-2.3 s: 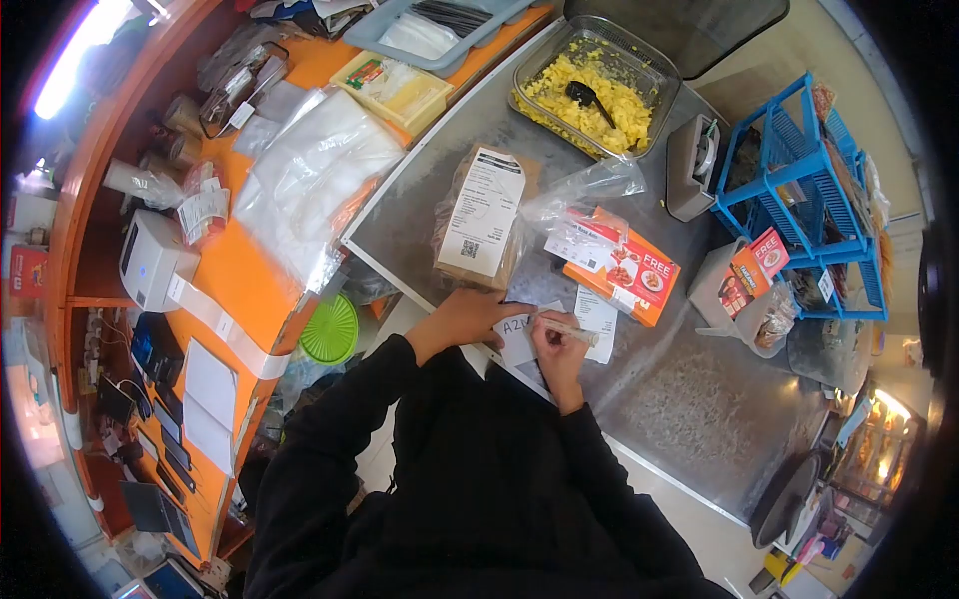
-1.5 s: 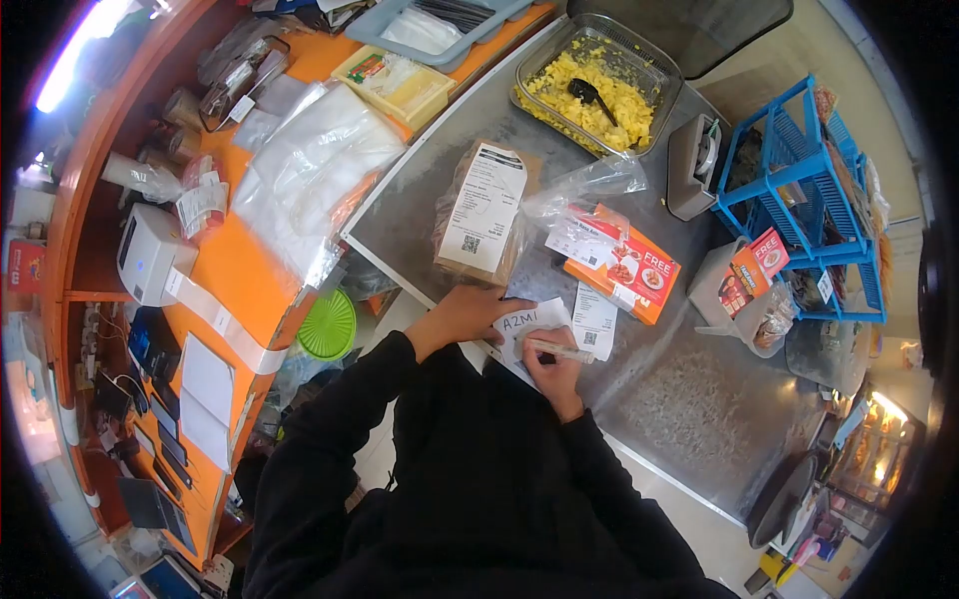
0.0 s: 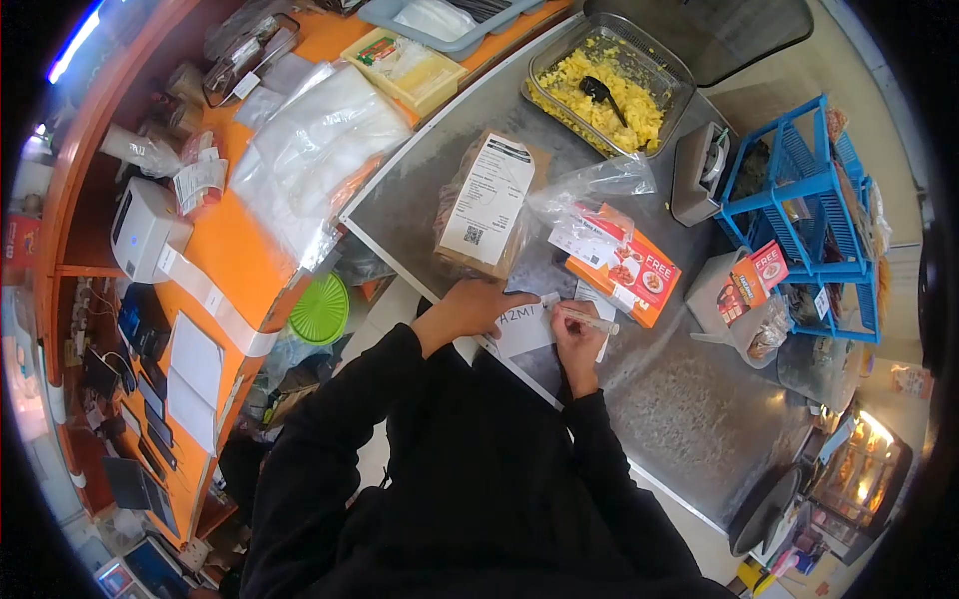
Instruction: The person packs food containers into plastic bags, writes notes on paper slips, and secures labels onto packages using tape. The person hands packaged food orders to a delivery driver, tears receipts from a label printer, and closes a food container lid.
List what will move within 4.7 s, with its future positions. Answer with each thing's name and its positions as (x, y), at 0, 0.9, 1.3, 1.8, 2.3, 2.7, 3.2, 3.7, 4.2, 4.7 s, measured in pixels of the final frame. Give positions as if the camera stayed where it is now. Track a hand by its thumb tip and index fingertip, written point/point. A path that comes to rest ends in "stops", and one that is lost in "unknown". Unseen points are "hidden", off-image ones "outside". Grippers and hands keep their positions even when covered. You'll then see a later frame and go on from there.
white marker pen: (587, 320) (556, 353) (553, 350) (558, 350) (564, 348) (572, 343) (579, 341) (587, 340) (593, 338) (598, 337)
right hand: (555, 308)/(560, 308) (524, 341)/(528, 337) (520, 340)/(525, 338) (524, 336)/(529, 335) (532, 336)/(536, 334) (540, 334)/(544, 330) (547, 329)/(552, 330) (555, 328)/(558, 329) (561, 326)/(563, 327) (570, 324)/(570, 325)

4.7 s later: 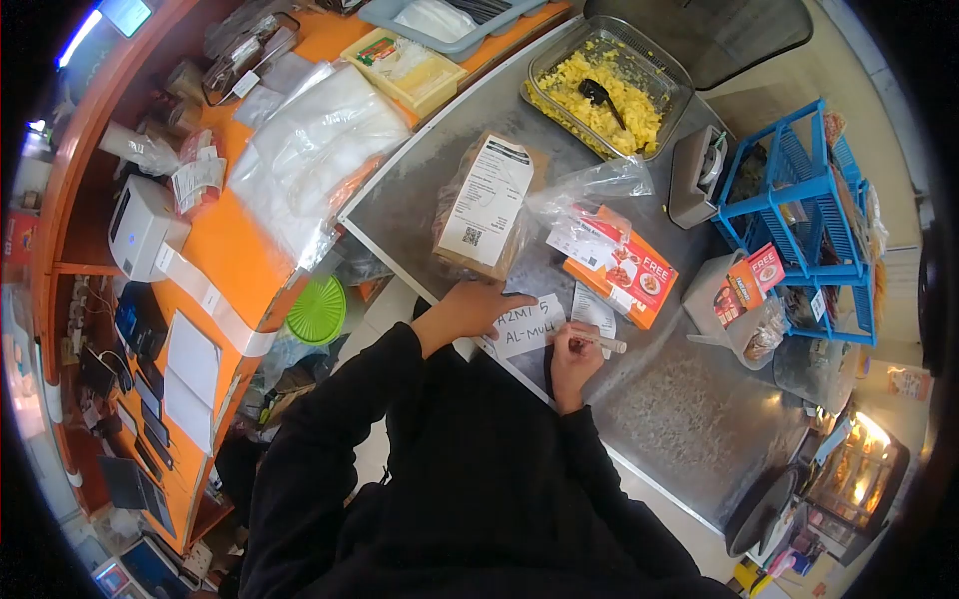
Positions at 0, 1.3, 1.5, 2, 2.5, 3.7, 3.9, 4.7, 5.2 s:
white marker pen: (595, 338) (611, 338) (622, 337) (676, 336) (742, 136) hidden hidden hidden hidden
handwritten paper slip: (527, 325) (559, 313) (562, 316) (566, 321) (570, 325) (616, 268) (591, 252) (486, 249) (477, 231)
left hand: (490, 339)/(531, 302) (552, 345)/(559, 287) (563, 339)/(581, 286) (623, 354)/(653, 295) (546, 350)/(564, 321) (605, 278)/(613, 220) (585, 272)/(590, 198) (435, 261)/(433, 222) (442, 202)/(453, 198)
right hand: (568, 325)/(567, 326) (576, 329)/(576, 320) (586, 332)/(592, 320) (628, 347)/(634, 333) (730, 134)/(736, 137) (702, 224)/(707, 231) (718, 211)/(716, 203) (555, 234)/(556, 228) (524, 254)/(519, 255)

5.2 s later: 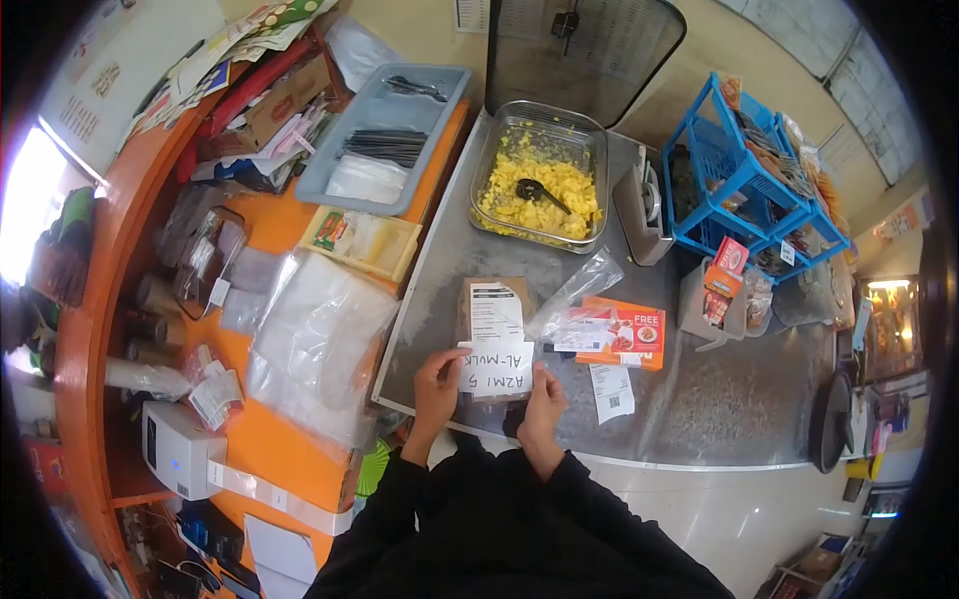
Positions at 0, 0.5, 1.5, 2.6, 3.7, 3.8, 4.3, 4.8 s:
handwritten paper slip: (496, 368) (492, 369) (498, 370) (499, 370) (376, 355) (266, 340) (43, 372) (48, 351)
bagged brown food box with receipt: (496, 332) (496, 332) (496, 332) (495, 341) (363, 348) (247, 338) (49, 385) (55, 360)
left hand: (460, 360)/(466, 353) (476, 377)/(471, 357) (499, 387)/(475, 363) (499, 392)/(472, 382) (325, 388)/(323, 347) (219, 404)/(198, 350) unknown
right hand: (540, 366)/(535, 368) (659, 286)/(657, 281) (664, 259)/(669, 257) (464, 361)/(444, 342) (412, 337)/(386, 300) (267, 342)/(246, 290) (36, 364)/(31, 351) (33, 327)/(37, 339)

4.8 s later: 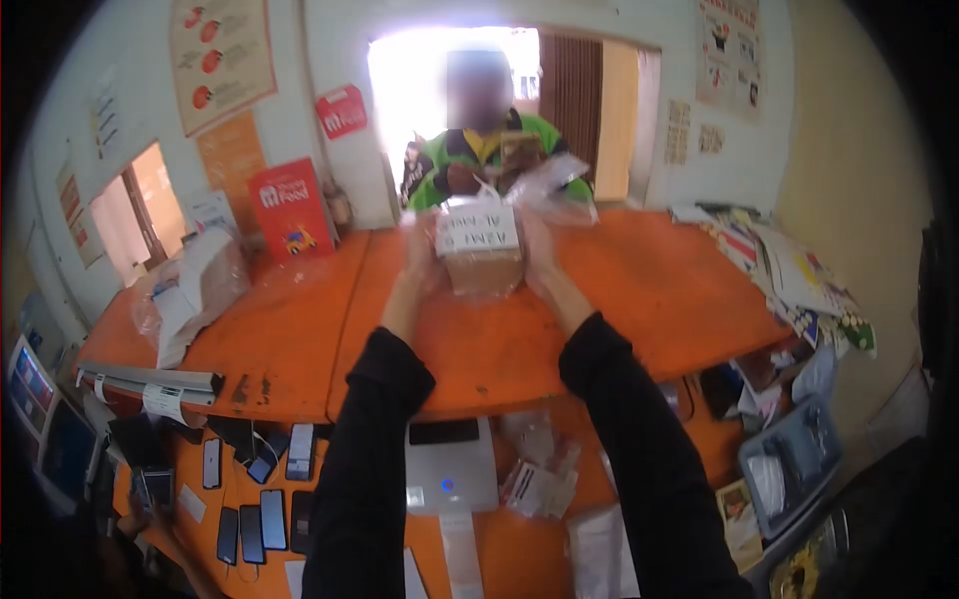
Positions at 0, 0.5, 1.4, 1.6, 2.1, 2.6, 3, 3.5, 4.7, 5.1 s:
handwritten paper slip: (478, 226) (496, 236) (551, 268) (551, 268) (551, 268) hidden hidden hidden hidden hidden
clear plastic bag: hidden hidden (661, 557) (660, 556) (667, 559) outside outside outside hidden outside
left hand: (432, 208)/(459, 210) (563, 435)/(570, 376) (657, 588)/(660, 580) (664, 586)/(664, 581) (668, 585)/(673, 579) outside outside outside unknown
right hand: (525, 203)/(496, 207) (698, 456)/(701, 438) (676, 596)/(682, 579) (673, 592)/(679, 577) (685, 590)/(687, 582) (808, 598)/outside outside outside unknown

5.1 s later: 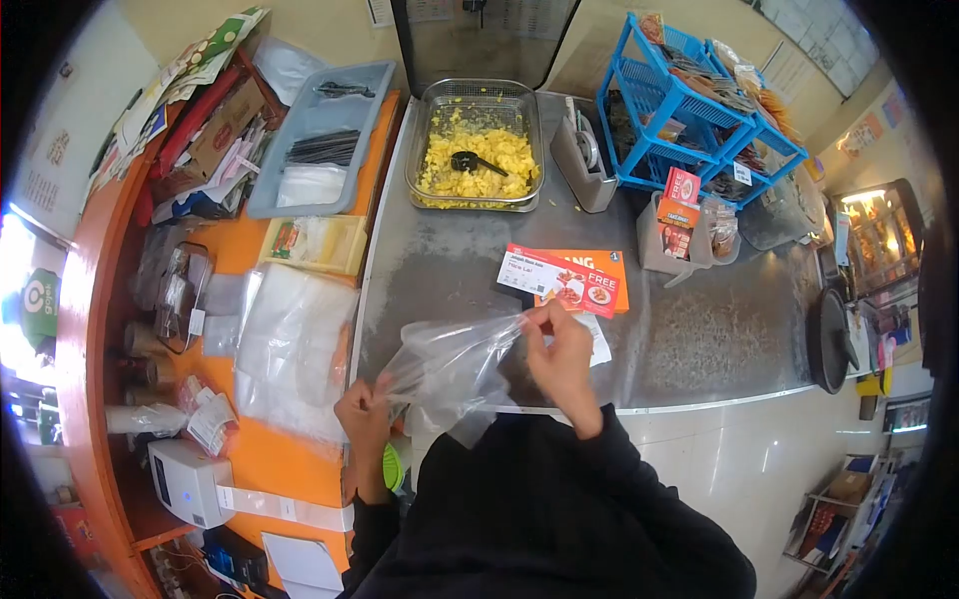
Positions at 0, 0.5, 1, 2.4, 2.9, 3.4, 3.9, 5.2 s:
clear plastic bag: (453, 367) (449, 378) (480, 367) (465, 395) (453, 359) (471, 360) (491, 359) (516, 378)
orange food box with red voucher: (572, 280) (572, 280) (572, 280) (572, 280) (572, 280) (572, 280) (572, 280) (525, 271)
left hand: (394, 391)/(380, 390) (440, 354)/(426, 346) (431, 408)/(425, 409) (373, 413)/(387, 415) (432, 440)/(419, 430) (423, 363)/(443, 327) (465, 387)/(484, 329) (446, 384)/(452, 348)
right hand: (525, 320)/(532, 321) (477, 403)/(467, 406) (468, 345)/(480, 306) (520, 364)/(534, 326) (439, 347)/(447, 309) (514, 370)/(506, 338) (511, 376)/(505, 342) (565, 314)/(536, 206)

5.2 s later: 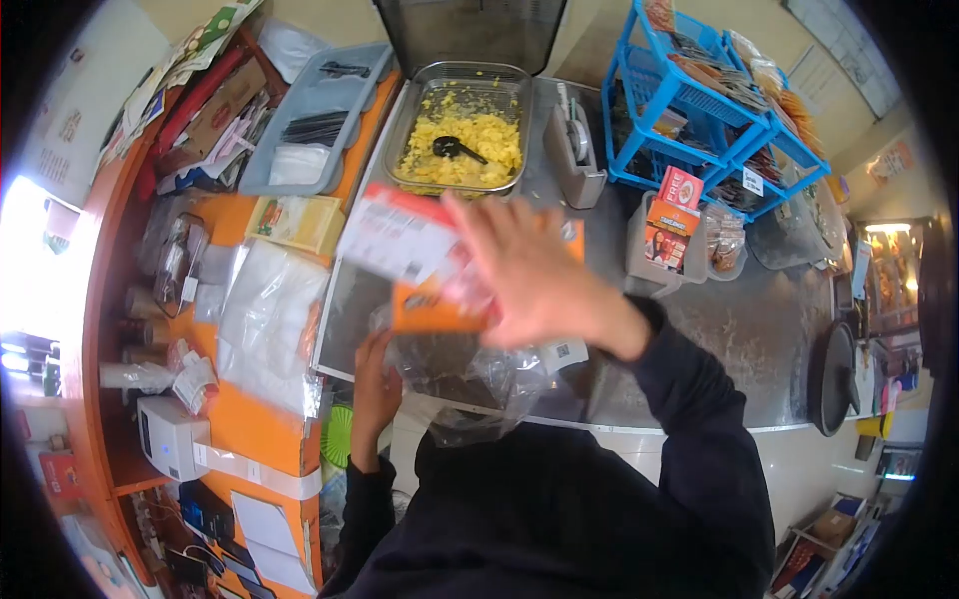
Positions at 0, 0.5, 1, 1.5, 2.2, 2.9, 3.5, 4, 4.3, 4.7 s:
clear plastic bag: (462, 377) (440, 374) (427, 369) (427, 360) (493, 305) (491, 324) (452, 341) hidden hidden hidden
orange food box with red voucher: (457, 270) (445, 376) (420, 358) (475, 329) (475, 329) (475, 329) (475, 329) hidden hidden hidden
orange and dark promotional flyer: (668, 235) (668, 235) (668, 235) (668, 235) (669, 235) (715, 230) (445, 325) hidden hidden hidden
left hand: (390, 373)/(397, 339) (366, 399)/(357, 353) (336, 416)/(344, 361) (279, 357)/(275, 313) (357, 336)/(361, 299) (413, 361)/(375, 293) (397, 370)/(345, 305) (350, 374)/(353, 321) (331, 363)/(341, 321) (316, 346)/(326, 304)
right hand: (492, 321)/(459, 202) (458, 407)/(411, 363) (417, 400)/(392, 358) (484, 374)/(472, 318) (682, 232)/(692, 203) (738, 186)/(738, 159) (447, 302)/(436, 284) (282, 177)/(284, 174) (299, 171)/(298, 159) (291, 151)/(292, 150)

